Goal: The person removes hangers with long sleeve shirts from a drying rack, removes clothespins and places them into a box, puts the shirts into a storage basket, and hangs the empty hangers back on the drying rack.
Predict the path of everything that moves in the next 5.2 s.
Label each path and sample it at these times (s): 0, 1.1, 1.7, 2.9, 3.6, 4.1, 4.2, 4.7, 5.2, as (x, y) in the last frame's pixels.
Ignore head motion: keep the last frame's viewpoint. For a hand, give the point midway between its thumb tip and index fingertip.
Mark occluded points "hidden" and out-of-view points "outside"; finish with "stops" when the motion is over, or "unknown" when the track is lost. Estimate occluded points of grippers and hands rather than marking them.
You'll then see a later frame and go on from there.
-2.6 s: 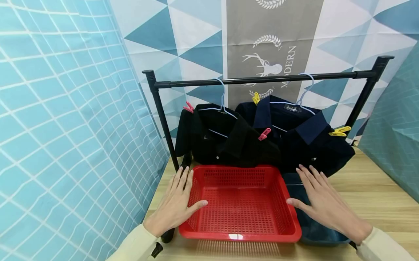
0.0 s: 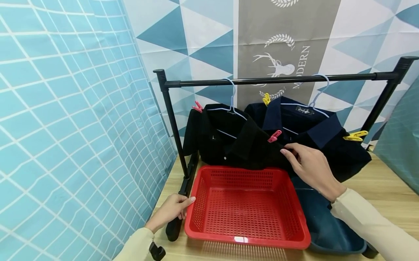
black long sleeve shirt: (234, 142) (235, 142) (243, 138) (252, 144) (242, 184) (237, 199) stops
light blue hanger: (232, 110) (232, 110) (242, 96) (259, 92) (247, 150) (242, 175) (241, 177) (241, 182) (242, 181)
pink clothespin: (275, 136) (277, 133) (294, 120) (328, 119) (307, 168) (297, 190) (296, 193) (294, 197) (293, 199)
pink clothespin: (198, 107) (198, 107) (199, 103) (195, 108) (193, 167) (194, 193) (194, 195) (195, 199) (195, 199)
left hand: (189, 206) (188, 207) (188, 207) (187, 207) (186, 207) (177, 197) unknown
right hand: (282, 152) (280, 149) (297, 131) (331, 134) (310, 181) (300, 203) (299, 205) (297, 210) (297, 210)

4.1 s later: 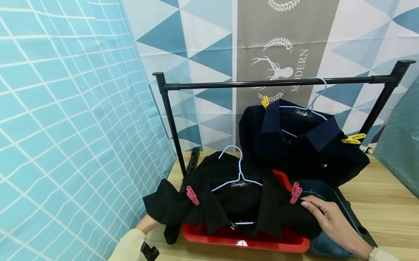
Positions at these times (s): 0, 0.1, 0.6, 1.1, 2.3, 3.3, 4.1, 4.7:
light blue hanger: (240, 178) (240, 179) (240, 184) (241, 184) (238, 187) stops
pink clothespin: (296, 193) (295, 195) (292, 200) (291, 201) (291, 201) (290, 204) stops
right hand: (299, 205) (297, 207) (295, 212) (295, 213) (293, 213) (289, 201) stops

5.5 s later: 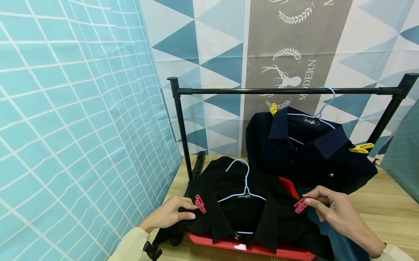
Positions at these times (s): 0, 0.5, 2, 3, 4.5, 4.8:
pink clothespin: (301, 205) (300, 197) (313, 197) (324, 203) (333, 205) (332, 209)
right hand: (303, 199) (302, 194) (315, 195) (327, 199) (328, 206) (326, 214)

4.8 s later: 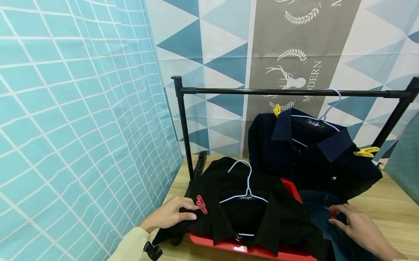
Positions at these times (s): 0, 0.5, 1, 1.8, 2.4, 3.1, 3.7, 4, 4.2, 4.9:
pink clothespin: (335, 212) (333, 218) (333, 225) (334, 230) (334, 234) stops
right hand: (329, 217) (328, 223) (328, 229) (328, 236) (328, 227) (313, 215) (302, 207) (294, 204) (286, 201) (262, 198)

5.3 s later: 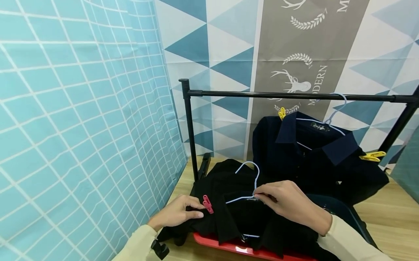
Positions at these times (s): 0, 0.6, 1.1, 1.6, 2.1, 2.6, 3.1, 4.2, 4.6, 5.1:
pink clothespin: (208, 204) (208, 204) (208, 204) (207, 201) (207, 201) (207, 199) (207, 200) (207, 203) (213, 196) (230, 186)
right hand: (254, 199) (231, 200) (219, 200) (203, 200) (199, 202) (199, 205) (199, 209) (199, 202) (205, 196) (223, 186)

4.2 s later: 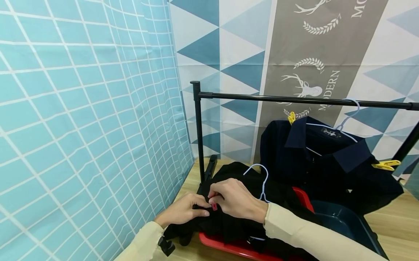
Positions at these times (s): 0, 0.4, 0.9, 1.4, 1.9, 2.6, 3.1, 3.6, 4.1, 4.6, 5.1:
pink clothespin: (214, 204) (220, 197) (238, 188) (249, 190) (263, 192) (286, 193) (298, 192) (313, 196) (323, 202) (331, 211) (336, 221)
right hand: (206, 203) (213, 197) (231, 188) (244, 190) (260, 190) (286, 189) (301, 189) (315, 193) (324, 199) (332, 207) (334, 216)

